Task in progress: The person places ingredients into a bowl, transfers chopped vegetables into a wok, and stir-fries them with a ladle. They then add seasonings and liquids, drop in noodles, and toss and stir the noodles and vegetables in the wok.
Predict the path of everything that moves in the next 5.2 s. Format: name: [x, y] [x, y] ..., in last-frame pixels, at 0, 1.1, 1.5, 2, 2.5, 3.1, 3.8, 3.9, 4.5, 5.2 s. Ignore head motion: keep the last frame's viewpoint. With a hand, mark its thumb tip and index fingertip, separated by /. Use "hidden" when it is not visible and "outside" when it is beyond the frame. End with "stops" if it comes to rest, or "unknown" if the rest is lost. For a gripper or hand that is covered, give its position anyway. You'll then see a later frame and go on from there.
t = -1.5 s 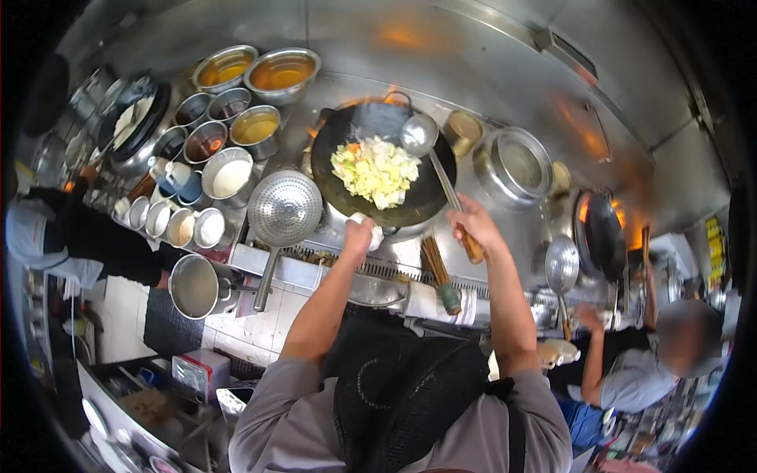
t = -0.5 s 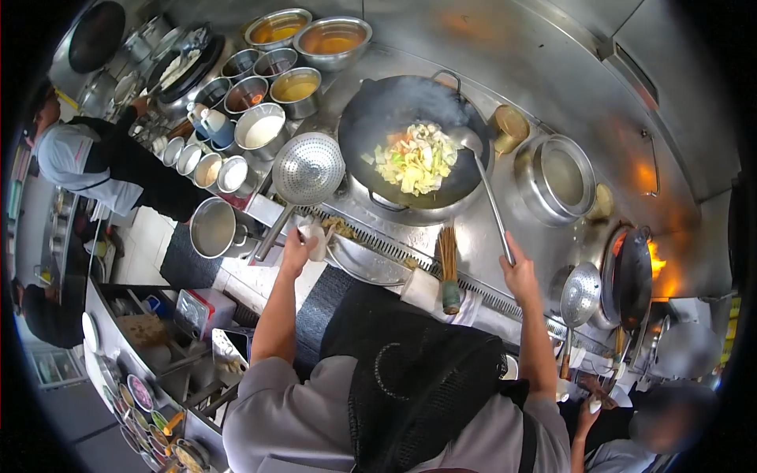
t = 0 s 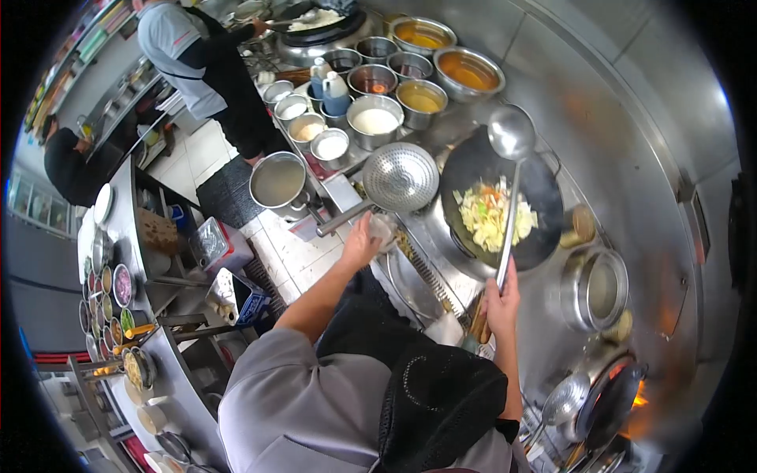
long steel ladle with wooden handle: [513, 201] [348, 63] [348, 61] [355, 64] [501, 193] [509, 268] [508, 263] [516, 262] [438, 92] [374, 58]
half-full sauce squeeze bottle: [336, 93] [336, 93] [337, 95] [325, 83] [355, 115] [452, 191] [460, 177] [457, 168] [329, 80] [336, 95]
left hand: [377, 235]/[365, 208] [346, 107]/[321, 83] [347, 104]/[324, 86] [341, 89]/[314, 77] [357, 120]/[364, 93] [464, 204]/[463, 186] [472, 188]/[473, 174] [466, 177]/[472, 161] [343, 86]/[321, 72] [320, 86]/[301, 71]
right hand: [489, 278]/[509, 254] [348, 80]/[362, 75] [347, 80]/[362, 73] [357, 85]/[369, 78] [486, 266]/[505, 239] [483, 339]/[504, 318] [480, 327]/[498, 308] [487, 335]/[509, 314] [425, 140]/[442, 127] [370, 68]/[383, 65]

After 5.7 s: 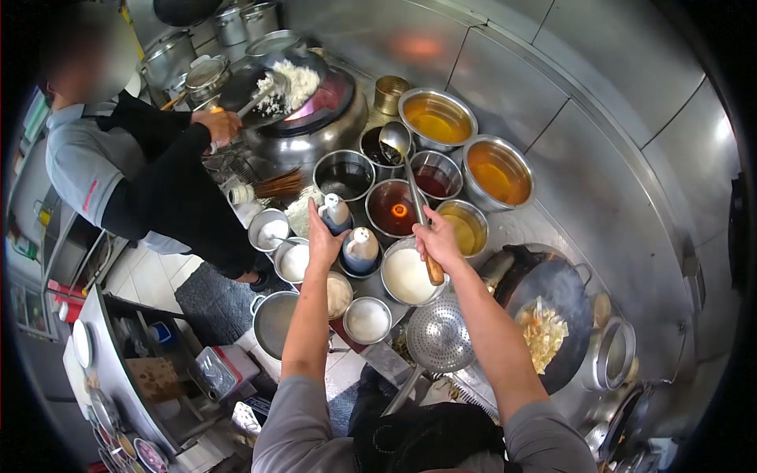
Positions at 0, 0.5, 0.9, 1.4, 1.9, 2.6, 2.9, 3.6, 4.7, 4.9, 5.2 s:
long steel ladle with wooden handle: [414, 193] [409, 199] [548, 277] [547, 387] [560, 411] [558, 407] [571, 401] [558, 412] [550, 371] [542, 379] [573, 411]
full dark sauce squeeze bottle: [335, 214] [335, 214] [321, 204] [371, 259] [528, 357] [533, 356] [527, 369] [534, 361] [312, 257] [318, 217] [320, 205]
left hand: [348, 229]/[308, 195] [351, 227]/[307, 196] [344, 213]/[313, 197] [386, 270]/[362, 214] [550, 370]/[534, 341] [547, 375]/[533, 347] [550, 380]/[535, 351] [549, 379]/[543, 347] [337, 252]/[289, 225] [343, 210]/[298, 187] [344, 210]/[310, 192]
right hand: [414, 223]/[424, 204] [418, 222]/[415, 207] [545, 347]/[550, 321] [533, 436]/[543, 418] [541, 454]/[554, 436] [544, 447]/[550, 428] [551, 439]/[566, 422] [544, 447]/[550, 428] [536, 406]/[549, 386] [545, 423]/[553, 404] [579, 463]/[583, 444]

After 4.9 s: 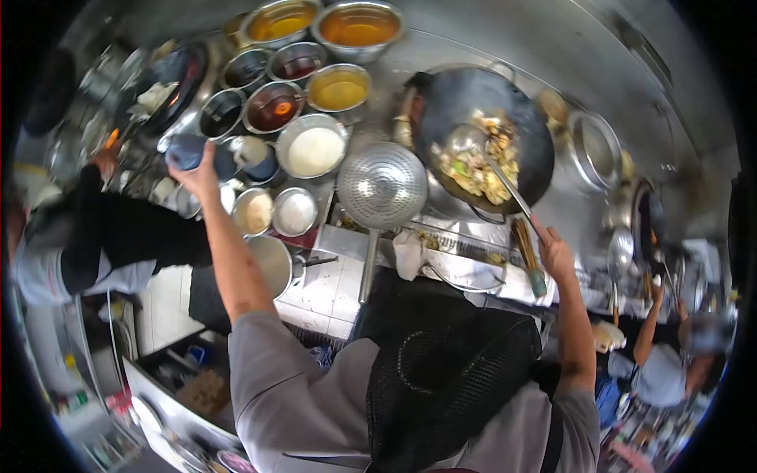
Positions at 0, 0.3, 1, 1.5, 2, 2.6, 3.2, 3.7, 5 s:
long steel ladle with wooden handle: [510, 189] [562, 212] [543, 194] [547, 174] [539, 206] [547, 199] [532, 174] [534, 195] [219, 359]
full dark sauce squeeze bottle: [198, 156] [210, 149] [218, 159] stops
left hand: [209, 137]/[174, 148] [230, 139]/[198, 146] [454, 236]/[460, 212] [493, 244]/[493, 209] [491, 237]/[493, 210] [495, 243]/[499, 213] [491, 258]/[491, 223] [469, 277]/[464, 253] [197, 366]/[211, 367]
right hand: [542, 238]/[538, 213] [604, 275]/[595, 249] [531, 238]/[543, 220] [544, 211]/[550, 190] [579, 239]/[567, 222] [570, 243]/[569, 224] [537, 208]/[536, 188] [566, 233]/[563, 215] [217, 198]/[228, 179]

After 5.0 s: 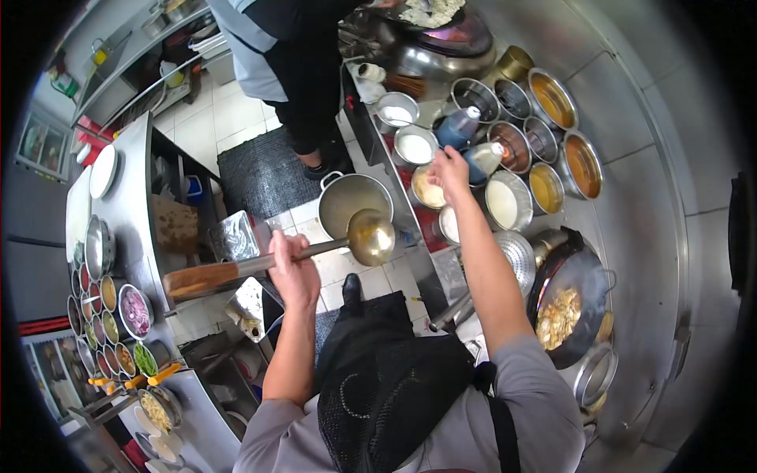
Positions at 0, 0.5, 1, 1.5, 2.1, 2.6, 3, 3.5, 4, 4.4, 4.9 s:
long steel ladle with wooden handle: [310, 251] [305, 214] [297, 194] [297, 168] [306, 180] [307, 166] [310, 204] [328, 231] [335, 253] [340, 235] [362, 238]
small metal seasoning spoon: hidden [400, 110] [433, 138] [426, 163] [424, 156] [468, 180] [444, 191] [476, 203] [449, 195] [458, 197] [479, 225]
left hand: [276, 229]/[288, 246] [290, 190]/[299, 203] [265, 174]/[284, 192] [260, 146]/[280, 172] [263, 159]/[284, 180] [275, 141]/[294, 162] [264, 184]/[288, 205] [288, 209]/[313, 230] [292, 231]/[309, 250] [303, 211]/[319, 230] [321, 212]/[336, 233]
right hand: [437, 149]/[445, 145] [412, 105]/[410, 106] [442, 145]/[439, 142] [451, 167]/[442, 166] [441, 162]/[436, 160] [482, 179]/[472, 175] [466, 191]/[459, 191] [514, 211]/[503, 208] [469, 190]/[462, 191] [494, 200]/[483, 198] [501, 221]/[494, 221]

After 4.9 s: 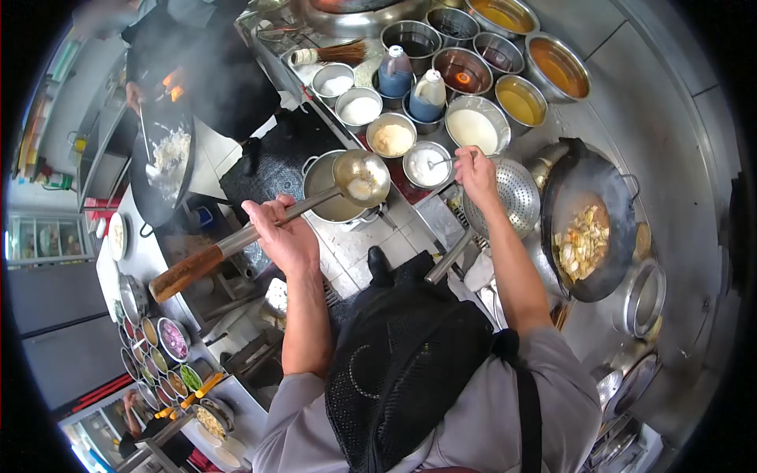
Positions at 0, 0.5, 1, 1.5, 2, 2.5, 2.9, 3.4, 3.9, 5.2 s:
long steel ladle with wooden handle: [290, 213] [301, 213] [303, 218] [300, 213] [299, 215] [302, 209] [309, 209] [295, 209] [301, 186] [600, 283]
small metal seasoning spoon: [444, 161] [480, 175] [443, 162] [476, 171] [442, 161] [472, 172] [463, 164] [455, 164] [446, 179] hidden
left hand: [242, 204]/[265, 216] [251, 204]/[275, 218] [252, 210]/[280, 226] [250, 206]/[276, 219] [247, 207]/[275, 221] [251, 200]/[277, 215] [256, 199]/[284, 214] [246, 199]/[275, 214] [233, 183]/[262, 187] [347, 344]/[337, 342]
right hand: [465, 148]/[460, 151] [507, 171]/[497, 170] [465, 150]/[461, 154] [506, 166]/[496, 166] [465, 148]/[461, 152] [508, 165]/[498, 165] [492, 153]/[483, 156] [494, 156]/[484, 157] [461, 187]/[472, 176] [605, 301]/[592, 294]

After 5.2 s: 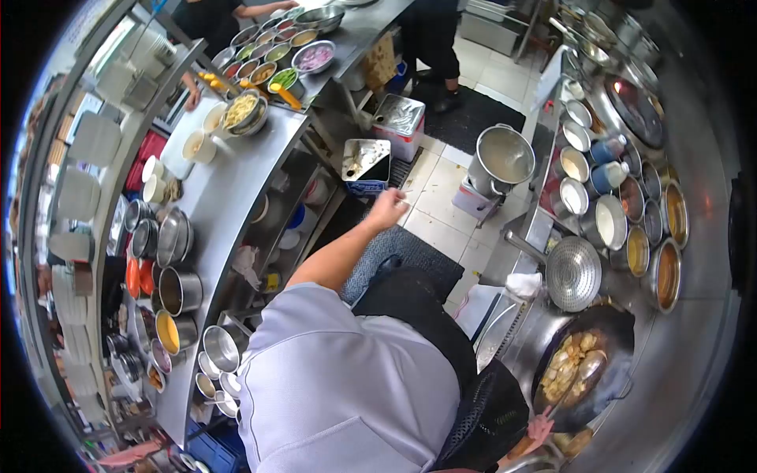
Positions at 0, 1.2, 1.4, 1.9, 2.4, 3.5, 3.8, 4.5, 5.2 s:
long steel ladle with wooden handle: [562, 399] [565, 391] [565, 390] [545, 414] [526, 441] [548, 424] [549, 454] [551, 422] [535, 441]
steel noodle bowl: [245, 112] [269, 88] [378, 104] [600, 307] [633, 379] [232, 177] [204, 176] hidden hidden
steel noodle bowl: hidden hidden [249, 117] [249, 117] [249, 117] [249, 117] [254, 122] [315, 144] [608, 321]
left hand: [407, 202]/[401, 194] [259, 101]/[264, 101] [351, 113]/[355, 113] [584, 292]/[590, 286] [622, 362]/[624, 364] [236, 179]/[238, 181] [249, 132]/[255, 137] [313, 161]/[314, 161] [590, 311]/[597, 305]
right hand: [550, 416]/[547, 402] [554, 408]/[558, 397] [545, 395]/[548, 392] [498, 438]/[524, 434] [478, 462]/[505, 456] [518, 448]/[540, 430] outside [535, 415]/[544, 422] [491, 458]/[514, 456]

